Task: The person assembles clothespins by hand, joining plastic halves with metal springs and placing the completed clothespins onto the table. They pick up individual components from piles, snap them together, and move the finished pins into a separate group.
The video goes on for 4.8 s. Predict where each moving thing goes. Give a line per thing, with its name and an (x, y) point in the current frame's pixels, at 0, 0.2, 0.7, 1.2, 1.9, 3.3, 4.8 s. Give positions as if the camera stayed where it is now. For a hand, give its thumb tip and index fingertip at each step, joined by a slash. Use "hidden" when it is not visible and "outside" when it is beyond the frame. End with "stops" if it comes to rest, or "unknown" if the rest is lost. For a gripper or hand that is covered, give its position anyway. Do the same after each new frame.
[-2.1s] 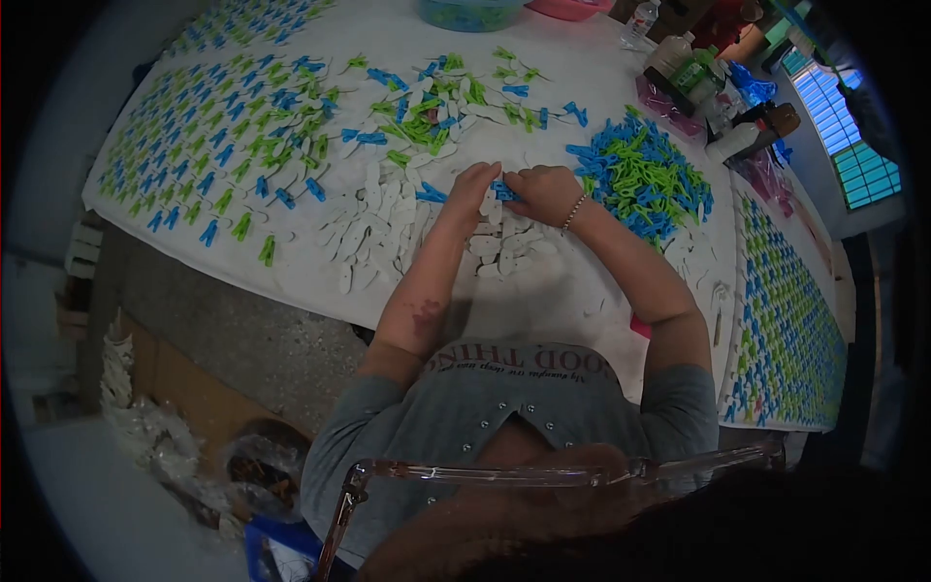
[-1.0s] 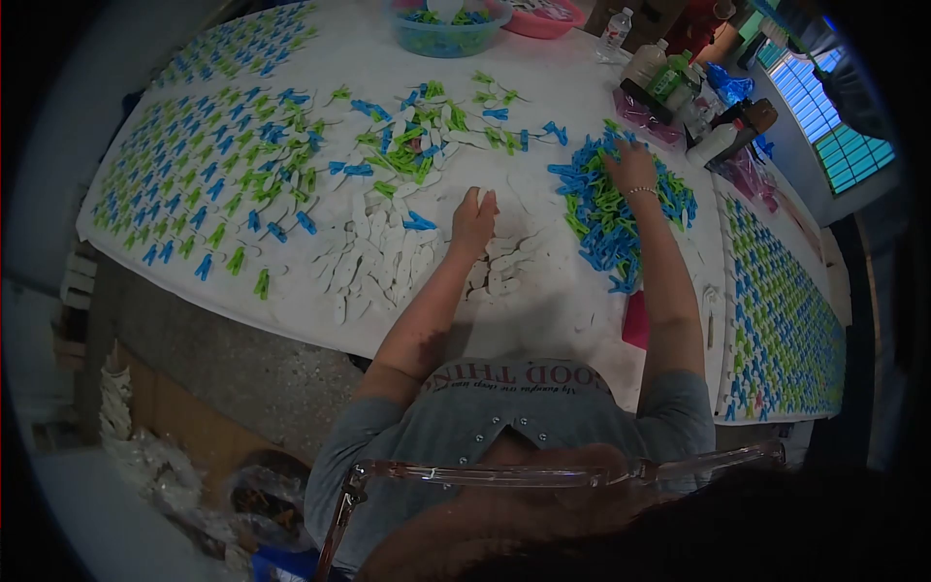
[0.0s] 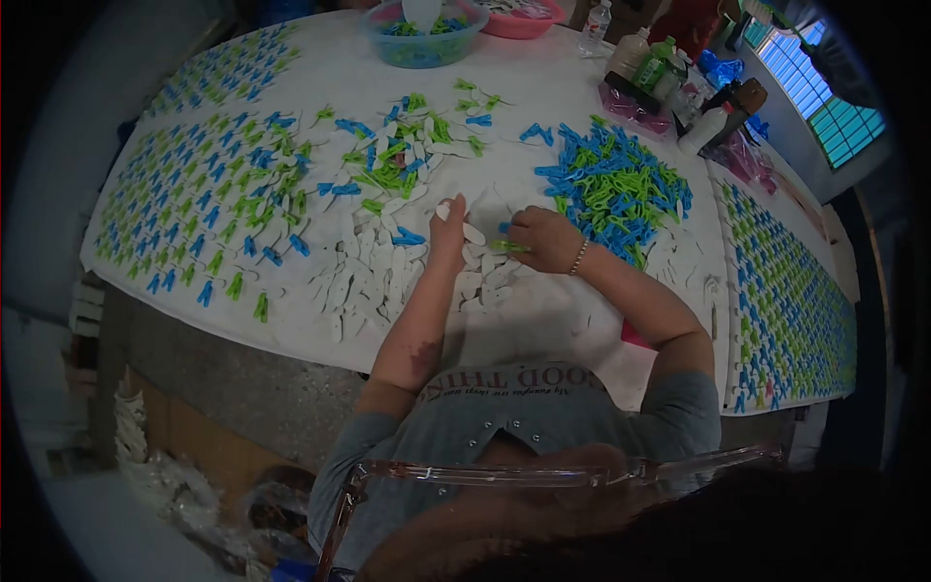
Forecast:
blue clothespin: (531, 132) (531, 132) (522, 133) (499, 137) (514, 241) stops
blue clothespin: (479, 121) (479, 121) (479, 121) (478, 121) (484, 203) hidden (469, 205)
bunch of clothespins with white pieces: (390, 169) (390, 169) (390, 169) (390, 169) (390, 169) (386, 169) (526, 203)
handful of white flat pieces: (457, 220) (457, 212) (474, 222) (477, 220) (453, 208) hidden hidden
left hand: (468, 195)/(470, 208) (469, 198)/(471, 208) (488, 205)/(491, 205) (483, 199)/(488, 210) (473, 196)/(473, 190) (491, 210)/(459, 179) (458, 196)/(452, 186)
right hand: (517, 252)/(512, 238) (600, 191)/(598, 176) (520, 124)/(531, 118) (488, 129)/(488, 117) (498, 216)/(512, 209) (392, 193)/(379, 153) (551, 181)/(532, 171)

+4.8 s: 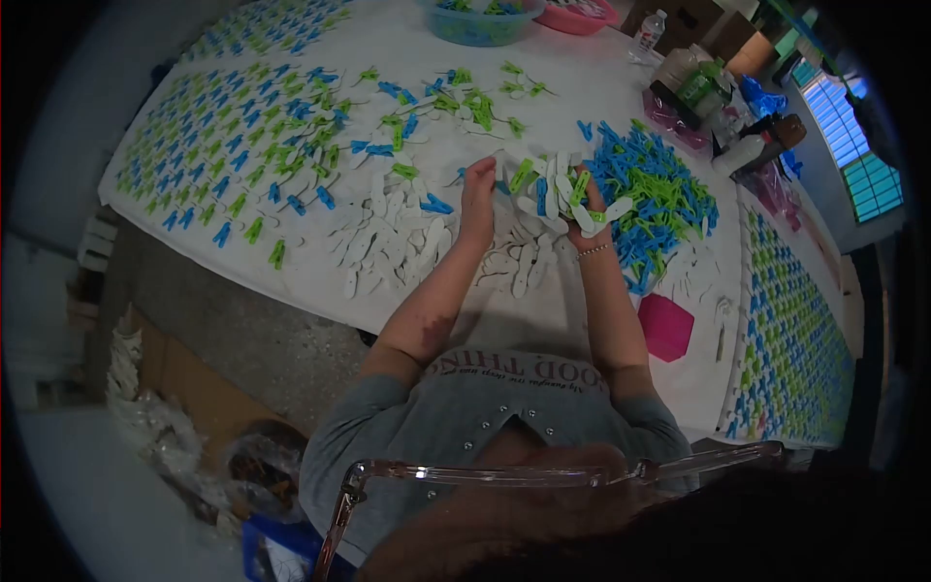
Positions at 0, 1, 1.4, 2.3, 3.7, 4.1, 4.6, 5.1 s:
bunch of clothespins with white pieces: (560, 191) (562, 226) (523, 233) (557, 222) (534, 247) (505, 258) (501, 245) (498, 208)
green clothespin: hidden hidden hidden hidden (561, 266) (571, 283) (564, 276) (564, 276)
left hand: (494, 172)/(489, 161) (508, 178)/(494, 183) (539, 204)/(531, 196) (477, 161)/(474, 171) (547, 232)/(545, 228) (519, 233)/(517, 227) (519, 219)/(520, 218) (486, 165)/(476, 160)
right hand: (588, 172)/(570, 160) (581, 218)/(570, 198) (554, 222)/(553, 201) (560, 218)/(559, 214) (577, 209)/(566, 210) (599, 207)/(589, 208) (604, 193)/(593, 190) (524, 240)/(524, 235)

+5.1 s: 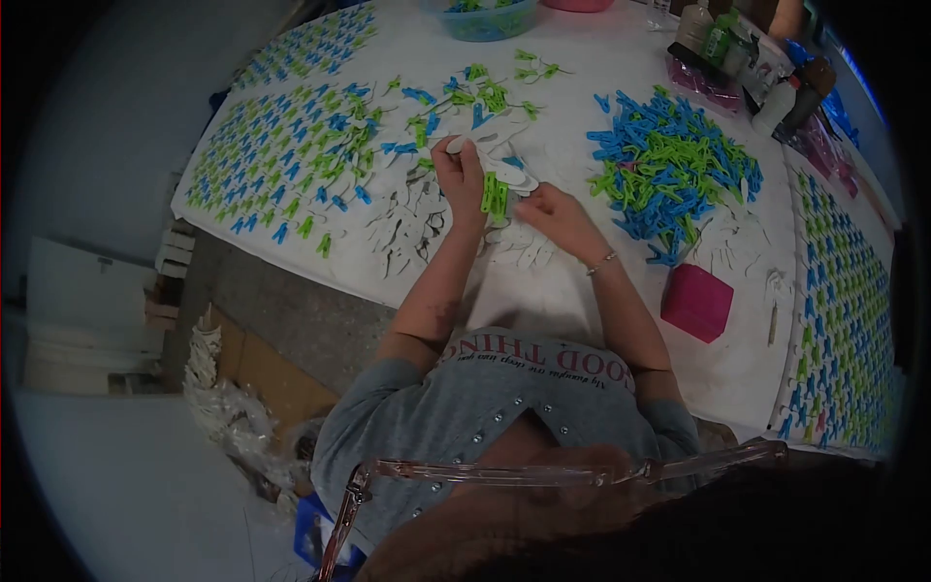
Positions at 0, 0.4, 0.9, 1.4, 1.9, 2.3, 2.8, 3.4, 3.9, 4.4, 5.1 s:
bunch of clothespins with white pieces: (498, 183) (503, 198) (519, 203) hidden hidden hidden hidden hidden hidden hidden hidden
green clothespin: (576, 247) (576, 247) (576, 247) (576, 247) (545, 249) (531, 183) (554, 185) (552, 184) hidden hidden hidden
left hand: (469, 144)/(463, 141) (474, 148)/(465, 143) (498, 193)/(503, 194) (442, 188)/(433, 190) (538, 234)/(528, 234) (477, 221)/(480, 229) (502, 202)/(496, 179) (509, 190)/(507, 181) (532, 217)/(521, 209) (484, 179)/(471, 166) (527, 174)/(522, 194)
right hand: (516, 209)/(523, 206) (498, 219)/(509, 199) (525, 200)/(531, 183) (580, 229)/(598, 211) (550, 266)/(555, 256) (525, 189)/(533, 180) (531, 189)/(541, 187) (527, 184)/(529, 186) (505, 147)/(518, 124) (494, 164)/(502, 152) (527, 135)/(529, 140)

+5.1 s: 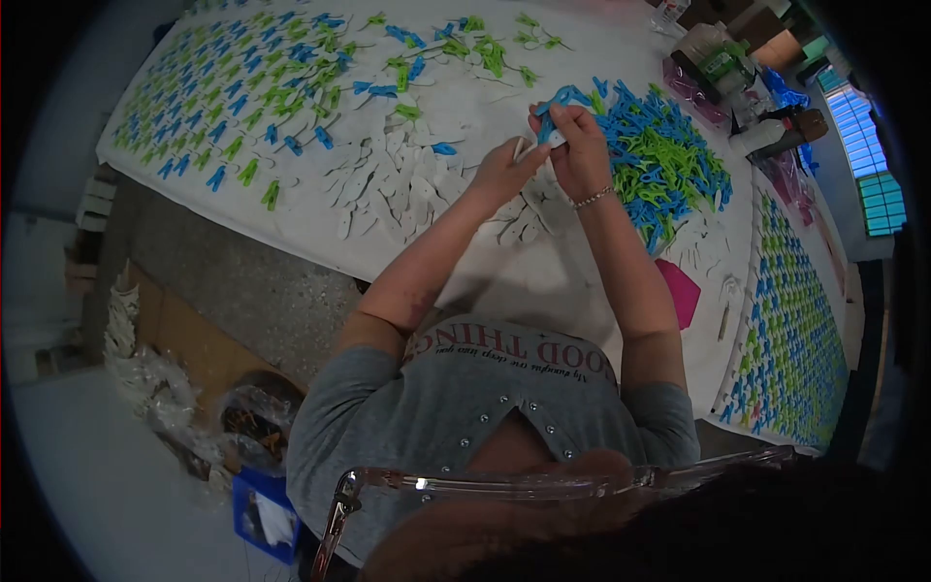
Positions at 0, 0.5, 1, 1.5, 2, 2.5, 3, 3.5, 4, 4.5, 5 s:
cluster of green and blue clothespins: (478, 49) (478, 49) (478, 49) (483, 57) (511, 90) (542, 152) (566, 153) (562, 174) (566, 181) (566, 181) (544, 173)
left hand: (544, 148)/(529, 167) (527, 220)/(526, 193) (398, 33)/(377, 25) (436, 7)/(423, 4) (526, 48)/(519, 56) (568, 137)/(563, 119) (566, 165)/(558, 137) (573, 144)/(569, 143) (553, 171)/(546, 170) (507, 179)/(502, 140) (523, 151)/(500, 141)
right hand: (557, 109)/(556, 114) (683, 110)/(682, 114) (537, 60)/(551, 50) (508, 23)/(530, 13) (542, 54)/(533, 59) (603, 140)/(583, 133) (565, 152)/(568, 148) (547, 179)/(545, 169) (642, 143)/(624, 133) (587, 164)/(591, 148) (576, 164)/(577, 155)

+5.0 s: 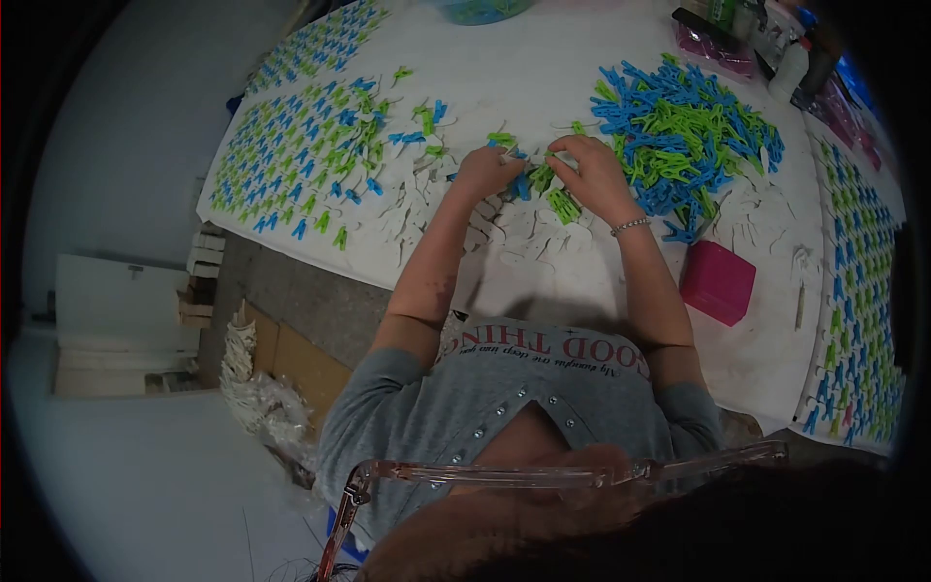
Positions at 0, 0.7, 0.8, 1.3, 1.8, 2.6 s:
cluster of green and blue clothespins: (532, 178) (509, 191) (508, 187) (519, 178) (558, 184) (542, 188)
left hand: (522, 163)/(506, 158) (503, 182)/(510, 185) (506, 191)/(508, 194) (419, 185)/(401, 169) (536, 181)/(535, 163) (479, 179)/(481, 170)
right hand: (553, 160)/(557, 152) (509, 196)/(515, 191) (500, 205)/(506, 196) (610, 141)/(627, 125) (568, 208)/(582, 190) (538, 206)/(533, 201)

